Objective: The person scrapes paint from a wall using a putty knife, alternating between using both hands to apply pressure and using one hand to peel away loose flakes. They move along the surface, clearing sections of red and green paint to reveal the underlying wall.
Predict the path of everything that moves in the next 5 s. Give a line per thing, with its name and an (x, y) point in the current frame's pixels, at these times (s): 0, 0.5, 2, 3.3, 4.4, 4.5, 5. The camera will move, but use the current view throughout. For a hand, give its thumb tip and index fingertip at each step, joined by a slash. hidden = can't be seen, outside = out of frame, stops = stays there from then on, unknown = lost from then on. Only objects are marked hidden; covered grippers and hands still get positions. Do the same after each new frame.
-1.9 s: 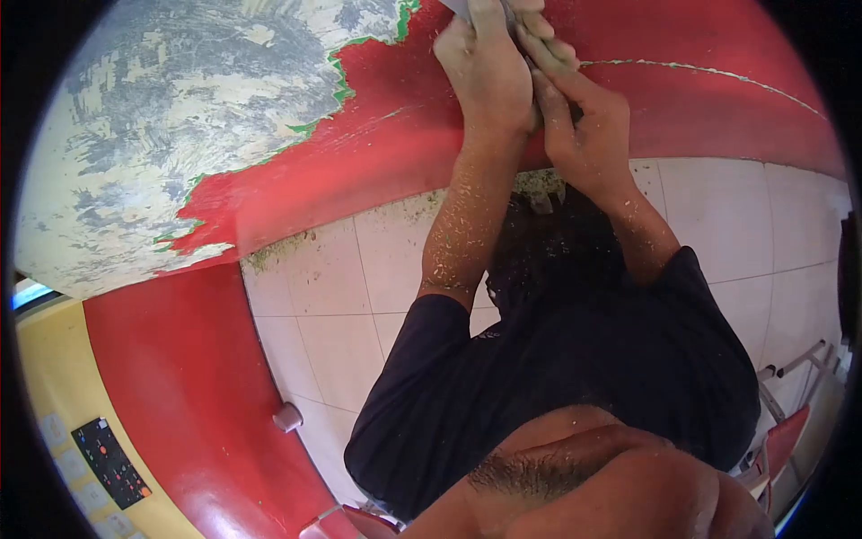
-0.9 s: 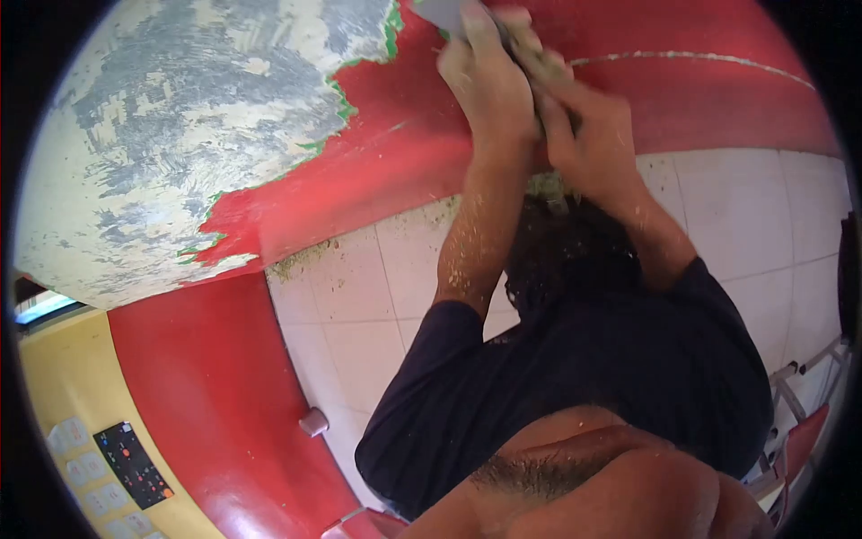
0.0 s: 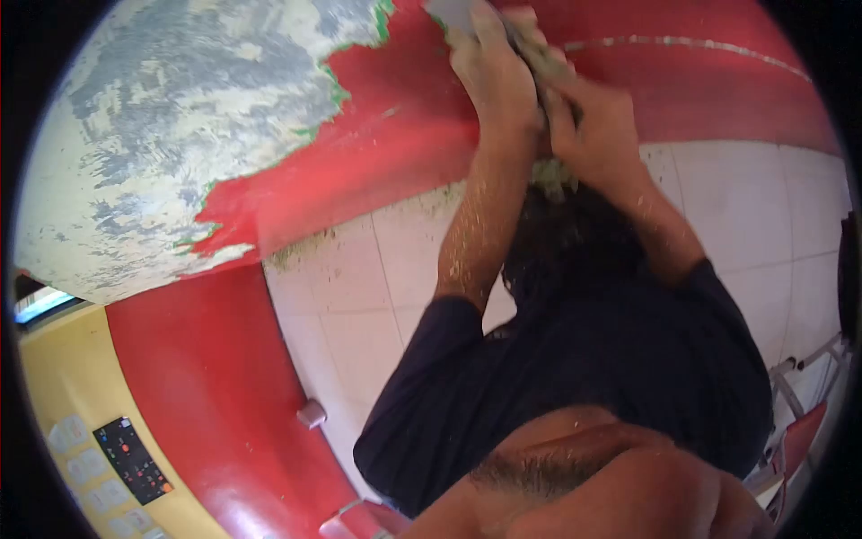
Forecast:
putty knife with wooden handle: (512, 43) (530, 43) (521, 39) (511, 21) (521, 32) (515, 22) (512, 24)
left hand: (464, 7)/(523, 29) (479, 12)/(540, 26) outside/(537, 19) outside/(529, 10) outside/(547, 26) outside/(534, 18) outside/(544, 15)
right hand: (545, 90)/(530, 66) (564, 95)/(549, 68) (560, 112)/(544, 77) (543, 93)/(519, 50) (549, 93)/(526, 45) (550, 101)/(525, 55) (546, 77)/(513, 36)

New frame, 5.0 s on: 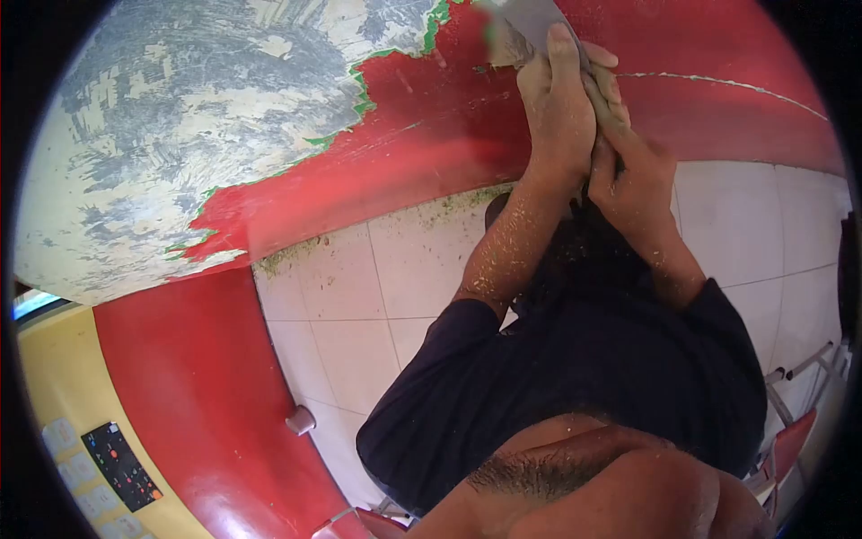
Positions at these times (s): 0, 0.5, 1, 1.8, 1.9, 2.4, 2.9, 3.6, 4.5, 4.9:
putty knife with wooden handle: (576, 59) (577, 58) (541, 38) (542, 53) (551, 63) (544, 47) (531, 32) (575, 98) (593, 130) (641, 165)
left hand: (545, 13)/(609, 56) (541, 18)/(601, 60) outside/(566, 28) (509, 20)/(569, 44) (502, 21)/(558, 46) (503, 20)/(571, 52) outside/(553, 22) (563, 82)/(574, 83) (558, 93)/(609, 83) (535, 59)/(515, 49)
right hand: (598, 117)/(577, 73) (594, 120)/(578, 81) (572, 109)/(548, 70) (579, 125)/(560, 80) (582, 124)/(563, 77) (577, 110)/(554, 67) (572, 120)/(549, 70) (603, 157)/(591, 117) (623, 164)/(609, 120) (649, 188)/(646, 151)

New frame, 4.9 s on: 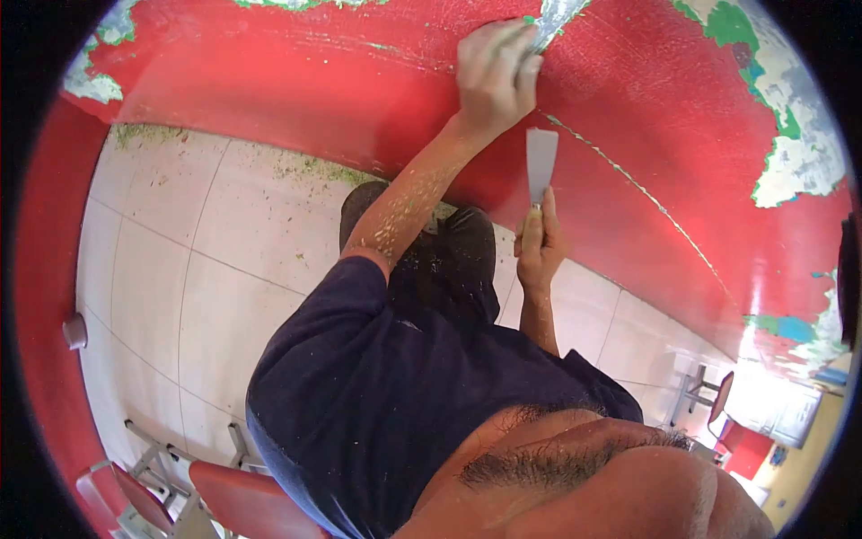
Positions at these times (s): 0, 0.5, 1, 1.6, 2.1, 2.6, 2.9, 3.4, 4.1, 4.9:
putty knife with wooden handle: (537, 195) (577, 179) (587, 34) (592, 19) (584, 25) (581, 22) (579, 20) (576, 21) (570, 40) (559, 69)
left hand: (542, 58)/(539, 41) (558, 72)/(579, 86) (597, 4)/(610, 24) outside/(610, 8) outside/(600, 13) outside/(599, 12) outside outside/(596, 15) outside/(595, 36) (581, 28)/(581, 64)
right hand: (535, 216)/(547, 189) (573, 205)/(587, 174) (571, 86)/(587, 52) (576, 59)/(589, 33) (571, 74)/(574, 57) (570, 75)/(567, 61) (564, 70)/(560, 59) (553, 68)/(550, 58) (552, 88)/(559, 67) (530, 122)/(547, 97)

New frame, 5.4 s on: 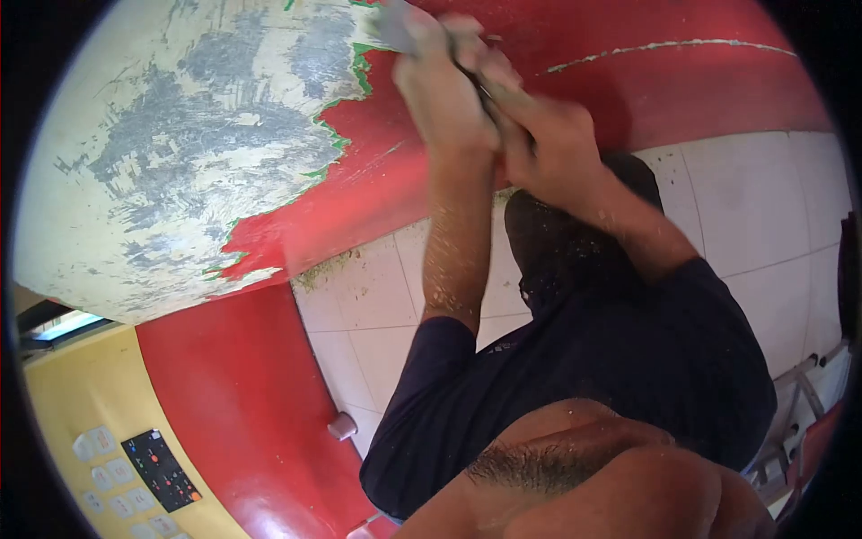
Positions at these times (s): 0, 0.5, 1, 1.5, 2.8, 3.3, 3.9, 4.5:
putty knife with wooden handle: (455, 62) (426, 66) (389, 67) (355, 51) (441, 69) (633, 84) (643, 135) (647, 114)
left hand: (407, 16)/(462, 38) (356, 25)/(426, 32) (308, 12)/(373, 15) (300, 3)/(355, 12) (396, 24)/(445, 47) outside (416, 2)/(392, 4) (550, 89)/(521, 60)
right hand: (496, 113)/(477, 80) (481, 118)/(454, 87) (436, 116)/(414, 87) (421, 116)/(400, 84) (481, 127)/(464, 106) (661, 109)/(628, 61) (659, 151)/(642, 121) (660, 133)/(651, 101)

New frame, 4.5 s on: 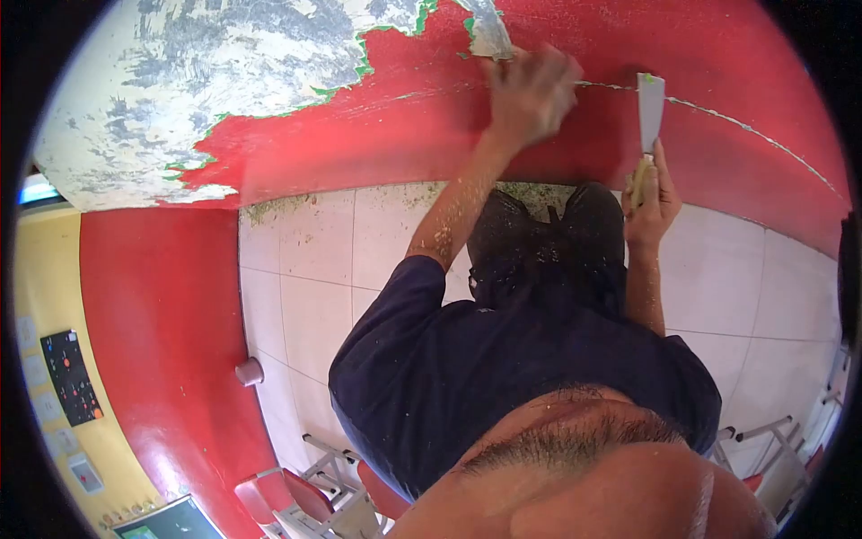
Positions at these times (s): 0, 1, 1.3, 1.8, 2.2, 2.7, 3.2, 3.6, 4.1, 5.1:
putty knife with wooden handle: (648, 148) (638, 137) (601, 79) (542, 80) (518, 73) (523, 73) (525, 75) (547, 69) stops
left hand: (571, 98)/(558, 65) (557, 128)/(570, 102) (559, 101)/(550, 69) (493, 52)/(525, 47) (474, 46)/(514, 45) (482, 41)/(524, 47) (487, 52)/(527, 62) (511, 38)/(560, 57) stops
right hand: (654, 167)/(655, 140) (640, 164)/(645, 128) (628, 105)/(603, 60) (586, 115)/(560, 86) (557, 121)/(531, 94) (558, 122)/(541, 98) (562, 124)/(548, 104) (566, 106)/(547, 85) (562, 109)/(545, 90) (584, 119)/(570, 104)

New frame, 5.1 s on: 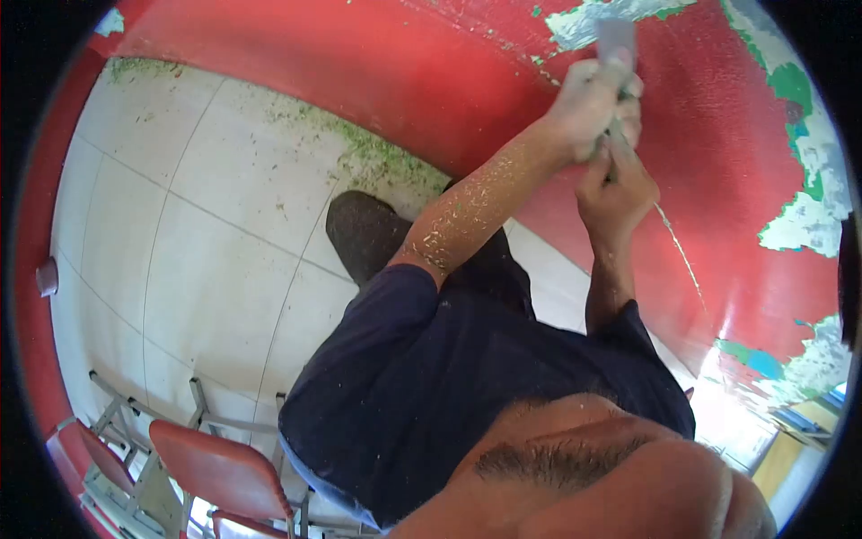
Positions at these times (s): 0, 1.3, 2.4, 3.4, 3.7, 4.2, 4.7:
putty knife with wooden handle: (617, 94) (620, 47) (635, 74) (631, 59) (627, 59) (628, 72) (642, 81)
left hand: (617, 49)/(630, 93) (623, 13)/(638, 64) (648, 33)/(656, 80) (637, 26)/(648, 73) (625, 22)/(639, 65) (634, 30)/(643, 73) (656, 35)/(661, 90)
right hand: (608, 148)/(608, 129) (606, 116)/(606, 81) (616, 135)/(621, 104) (617, 112)/(622, 84) (607, 121)/(605, 91) (608, 117)/(607, 88) (621, 119)/(628, 88)

